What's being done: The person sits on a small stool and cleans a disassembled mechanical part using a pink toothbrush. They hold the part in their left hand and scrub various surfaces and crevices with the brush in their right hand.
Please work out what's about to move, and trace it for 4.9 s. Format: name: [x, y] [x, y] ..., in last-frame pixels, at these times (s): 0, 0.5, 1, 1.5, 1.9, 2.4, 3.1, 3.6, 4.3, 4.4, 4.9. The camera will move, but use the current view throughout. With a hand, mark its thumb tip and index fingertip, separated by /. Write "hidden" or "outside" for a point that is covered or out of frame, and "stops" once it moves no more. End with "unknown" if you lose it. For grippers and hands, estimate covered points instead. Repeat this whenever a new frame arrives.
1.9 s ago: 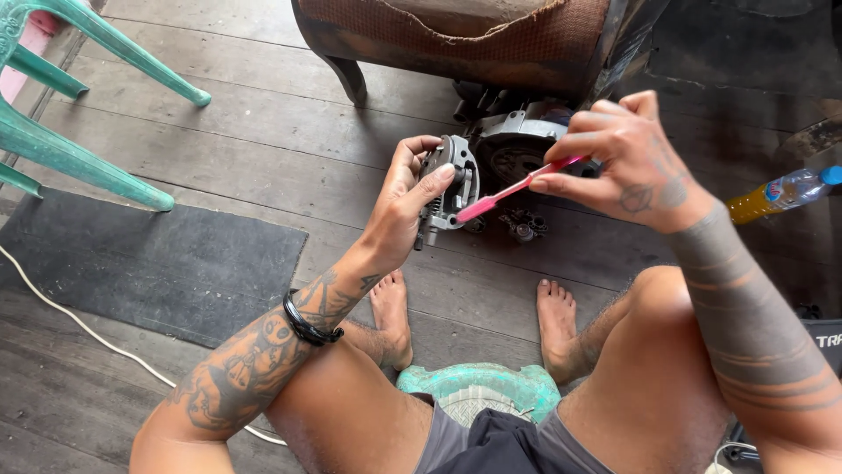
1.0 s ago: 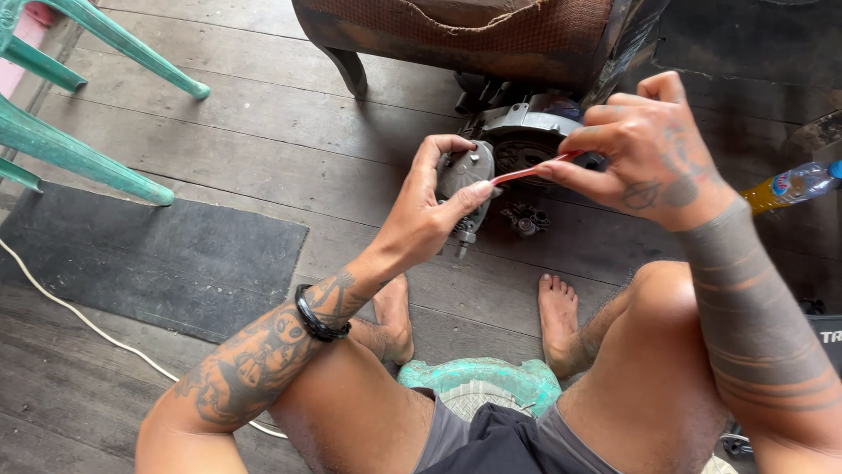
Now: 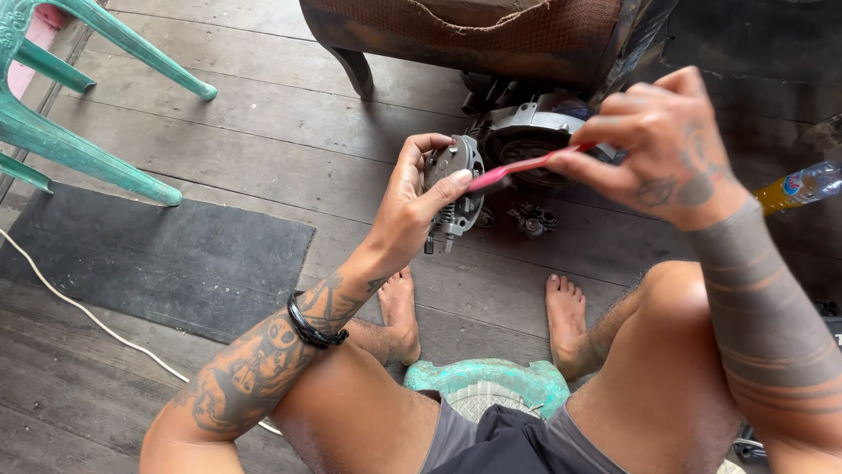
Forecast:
grey metal mechanical housing with spring: [454, 188] [452, 192] [451, 185] [462, 202] [456, 193] [454, 193] [472, 208] [477, 211] [472, 205] stops
pink toothbrush: [529, 165] [524, 172] [548, 144] [521, 182] [530, 183] [550, 153] [545, 156] [569, 158] [549, 190] [559, 163] [531, 188]
left hand: [461, 179]/[455, 144] [457, 185]/[454, 144] [444, 171]/[446, 143] [477, 202]/[466, 160] [466, 189]/[457, 148] [452, 180]/[451, 148] [462, 185]/[477, 169] [469, 190]/[483, 170] [467, 190]/[471, 161] [464, 190]/[465, 156] [474, 194]/[470, 161]
right hand: [546, 158]/[582, 150] [544, 164]/[569, 151] [557, 144]/[592, 122] [531, 178]/[562, 170] [548, 173]/[573, 160] [561, 153]/[590, 129] [562, 158]/[585, 131] [589, 159]/[611, 136] [571, 190]/[590, 182] [576, 161]/[603, 152] [541, 185]/[568, 179]

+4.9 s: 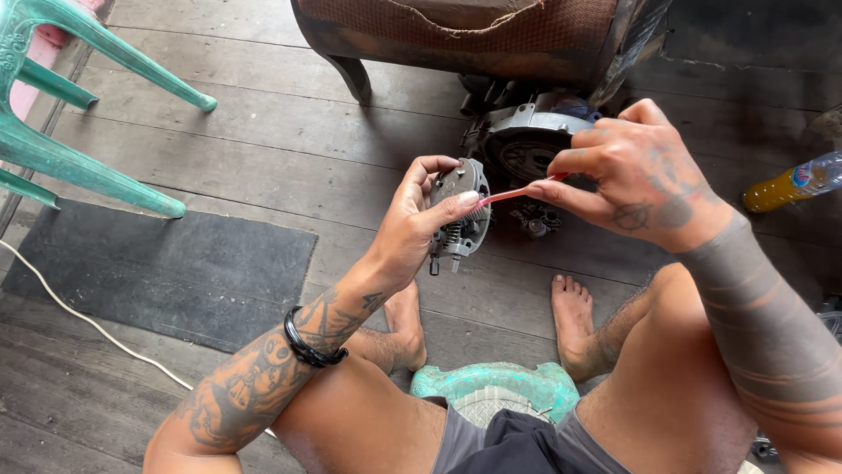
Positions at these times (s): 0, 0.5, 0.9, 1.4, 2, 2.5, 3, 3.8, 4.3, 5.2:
grey metal mechanical housing with spring: [459, 211] [467, 217] [457, 209] [454, 206] [455, 209] [456, 208] [457, 210] [458, 212] [468, 228] [461, 216]
pink toothbrush: [524, 191] [545, 187] [549, 170] [543, 160] [554, 151] [543, 168] [535, 180] [526, 196] [532, 193] [521, 188]
left hand: [466, 199]/[461, 165] [478, 214]/[474, 172] [460, 198]/[458, 164] [449, 192]/[450, 160] [441, 193]/[451, 165] [442, 190]/[452, 162] [445, 194]/[452, 165] [446, 195]/[456, 166] [457, 207]/[474, 184] [471, 202]/[466, 175]
right hand: [533, 188]/[561, 180] [559, 182]/[585, 174] [568, 163]/[594, 141] [559, 157]/[583, 141] [569, 155]/[596, 139] [556, 168]/[579, 156] [548, 178]/[571, 166] [544, 195]/[561, 175] [550, 191]/[567, 170] [527, 188]/[549, 173]

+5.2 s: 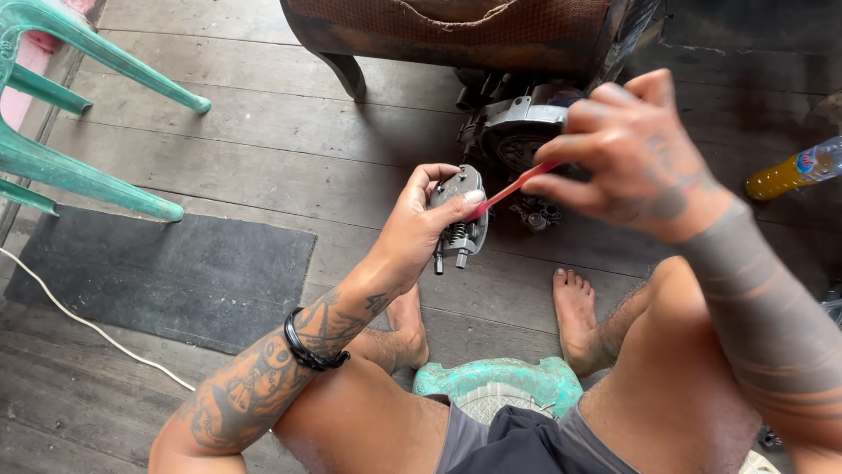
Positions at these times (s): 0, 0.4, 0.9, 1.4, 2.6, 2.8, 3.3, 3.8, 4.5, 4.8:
grey metal mechanical housing with spring: [458, 213] [450, 214] [455, 217] [459, 224] [466, 217] [446, 198] [444, 205] [464, 224] [458, 214] [444, 197]
pink toothbrush: [517, 184] [560, 150] [559, 141] [543, 148] [508, 206] [500, 195] [529, 158] [504, 187] [510, 191] [499, 160]
left hand: [467, 199]/[462, 172] [453, 199]/[453, 171] [444, 194]/[460, 175] [445, 197]/[465, 181] [453, 194]/[470, 177] [429, 177]/[442, 157] [444, 185]/[435, 164] [483, 205]/[462, 184] [466, 193]/[452, 169] [441, 167]/[449, 161]
right hand: [524, 184]/[546, 168] [577, 154]/[599, 133] [576, 141]/[591, 124] [560, 146]/[578, 136] [524, 205]/[533, 192] [520, 197]/[530, 186] [542, 158]/[561, 146] [504, 201]/[513, 181] [518, 186]/[525, 178] [504, 156]/[528, 141]

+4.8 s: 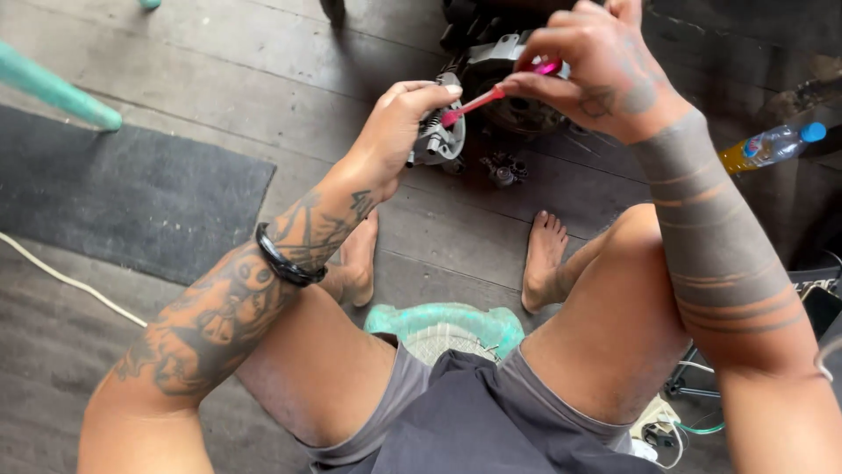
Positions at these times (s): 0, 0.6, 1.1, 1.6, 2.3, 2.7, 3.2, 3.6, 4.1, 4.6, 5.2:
grey metal mechanical housing with spring: [439, 125] [425, 106] [425, 109] [418, 114] [419, 111] [428, 119] [432, 130] [433, 130] [429, 134] [438, 136] [447, 138]
pink toothbrush: [497, 92] [479, 110] [476, 116] [480, 117] [491, 112] [487, 115] [488, 118] [505, 92] [519, 80] stops
left hand: [443, 89]/[446, 91] [453, 103]/[432, 71] [450, 113]/[437, 64] [442, 110]/[430, 67] [443, 108]/[432, 67] [438, 104]/[439, 81] [445, 112]/[446, 96] [440, 104]/[445, 99] [429, 104]/[440, 103] [428, 110]/[451, 101] [439, 114]/[460, 102]
right hand: [503, 88]/[528, 76] [494, 101]/[523, 115] [492, 108]/[516, 124] [499, 115]/[513, 119] [516, 104]/[529, 108] [503, 108]/[513, 104] [503, 112]/[513, 106] [531, 85]/[526, 76] [549, 74]/[538, 61] [545, 73]/[539, 64] [547, 71]/[545, 58]

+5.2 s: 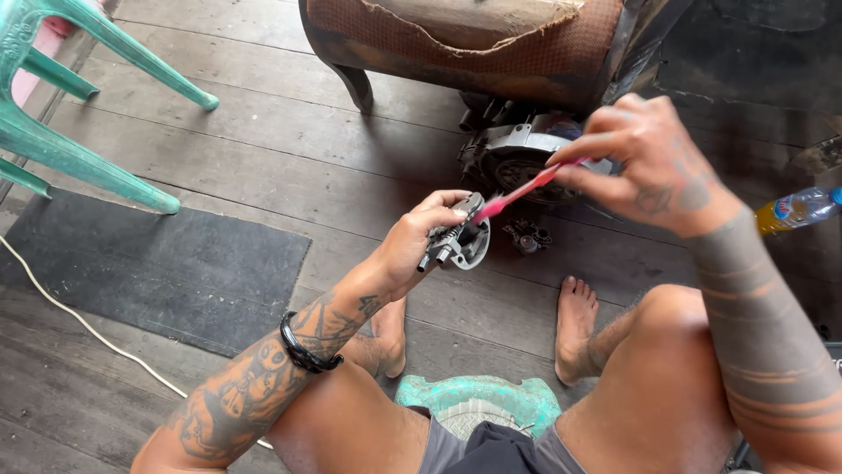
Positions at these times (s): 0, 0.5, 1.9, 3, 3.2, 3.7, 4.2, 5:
grey metal mechanical housing with spring: [462, 233] [460, 227] [446, 216] [435, 358] [459, 421] [482, 465] [442, 461] [483, 333]
pink toothbrush: [533, 184] [575, 150] [523, 200] [503, 309] [504, 355] [566, 397] [497, 461] [527, 338]
left hand: [453, 214]/[474, 197] [444, 223]/[474, 185] [450, 225]/[455, 166] [413, 354]/[430, 305] [440, 413]/[474, 367] [465, 437]/[504, 425] [424, 432]/[461, 413] [477, 317]/[486, 304]
right hand: [557, 176]/[555, 164] [602, 149]/[599, 138] [550, 193]/[554, 191] [534, 291]/[543, 283] [525, 347]/[528, 327] [583, 401]/[598, 387] [514, 464]/[537, 447] [534, 342]/[551, 351]

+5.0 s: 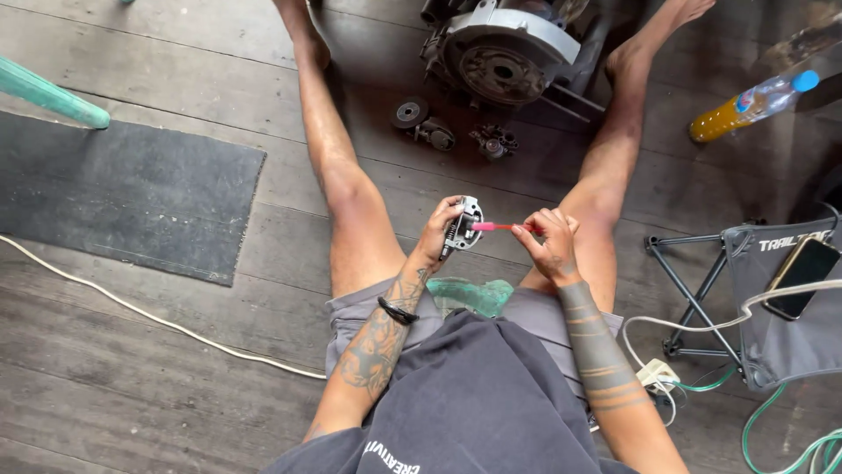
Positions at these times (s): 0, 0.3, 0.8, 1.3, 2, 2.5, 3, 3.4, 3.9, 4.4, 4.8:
pink toothbrush: [504, 226] [523, 217] [515, 208] [521, 215] [512, 232] [510, 235] [507, 221] [509, 216] stops
right hand: [510, 229]/[525, 238] [528, 215]/[537, 228] [520, 208]/[530, 219] [525, 214]/[535, 227] [518, 214]/[527, 231] [516, 218]/[522, 240] [522, 211]/[523, 245] [525, 209]/[533, 239] [517, 217]/[526, 236] [522, 208]/[534, 231] [517, 214]/[528, 236]

